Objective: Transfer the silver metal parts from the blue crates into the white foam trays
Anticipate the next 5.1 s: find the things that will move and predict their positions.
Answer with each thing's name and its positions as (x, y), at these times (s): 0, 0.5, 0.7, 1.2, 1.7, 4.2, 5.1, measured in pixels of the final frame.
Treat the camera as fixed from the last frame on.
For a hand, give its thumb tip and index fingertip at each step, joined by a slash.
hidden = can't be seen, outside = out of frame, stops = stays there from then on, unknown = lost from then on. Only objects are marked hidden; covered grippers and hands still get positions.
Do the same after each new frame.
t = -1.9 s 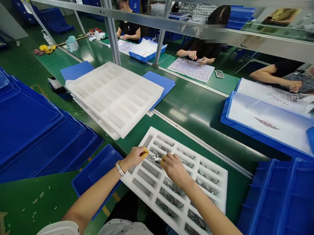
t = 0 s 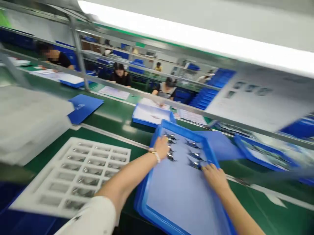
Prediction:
silver metal part: (196, 164) (144, 166) (122, 167) (69, 169) (70, 172) (72, 175) (72, 175)
silver metal part: (170, 157) (177, 154) (145, 150) (55, 165) (63, 172) (67, 180) (67, 180)
silver metal part: (170, 149) (170, 149) (170, 149) (170, 149) (170, 149) (170, 149) (178, 152)
left hand: (168, 150)/(169, 150) (169, 152)/(171, 153) (132, 152)/(133, 153) (45, 172)/(47, 174) (47, 178)/(51, 178) unknown

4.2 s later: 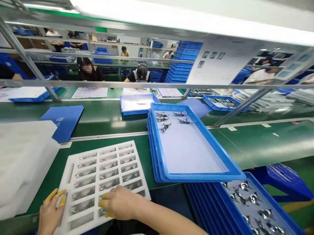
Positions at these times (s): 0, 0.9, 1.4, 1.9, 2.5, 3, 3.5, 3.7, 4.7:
silver metal part: (184, 121) hidden hidden (111, 199) (81, 219) (86, 216) (91, 211) stops
silver metal part: (164, 127) (171, 128) (132, 150) (69, 188) (62, 203) (73, 198) (71, 196) (66, 200) (79, 173)

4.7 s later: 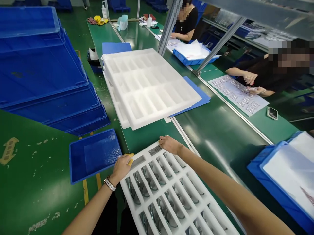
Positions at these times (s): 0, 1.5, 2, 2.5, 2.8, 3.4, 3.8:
silver metal part: (156, 150) (165, 149) stops
silver metal part: hidden hidden hidden (158, 184) (140, 161) stops
left hand: (131, 159)/(135, 157) (161, 150)/(160, 141) (152, 148)/(152, 143) (128, 158)/(129, 153) (129, 160)/(131, 157) (130, 160)/(133, 157) (134, 164)/(133, 158)

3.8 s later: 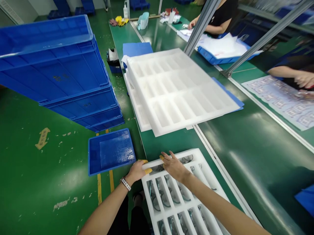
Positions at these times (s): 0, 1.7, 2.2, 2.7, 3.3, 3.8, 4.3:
white foam tray: (179, 88) (195, 212) (191, 204) (200, 210) stops
left hand: (151, 170)/(149, 163) (155, 158)/(161, 146) (161, 160)/(163, 151) unknown
right hand: (166, 166)/(165, 168) outside outside unknown

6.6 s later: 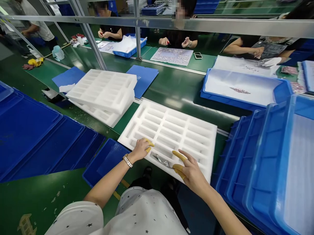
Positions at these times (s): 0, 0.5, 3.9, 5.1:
shallow blue crate with liner: (299, 170) (299, 170) outside hidden
left hand: (149, 147)/(154, 147) (149, 146)/(154, 146) outside unknown

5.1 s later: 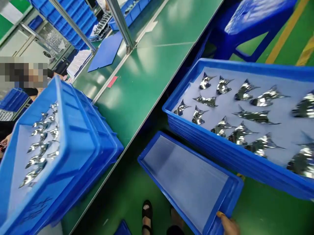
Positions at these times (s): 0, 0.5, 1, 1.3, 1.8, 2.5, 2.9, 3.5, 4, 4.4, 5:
silver metal part: hidden hidden (27, 198) (29, 202) outside outside outside outside outside outside outside
silver metal part: hidden hidden (53, 158) (64, 159) (4, 230) outside outside outside outside stops

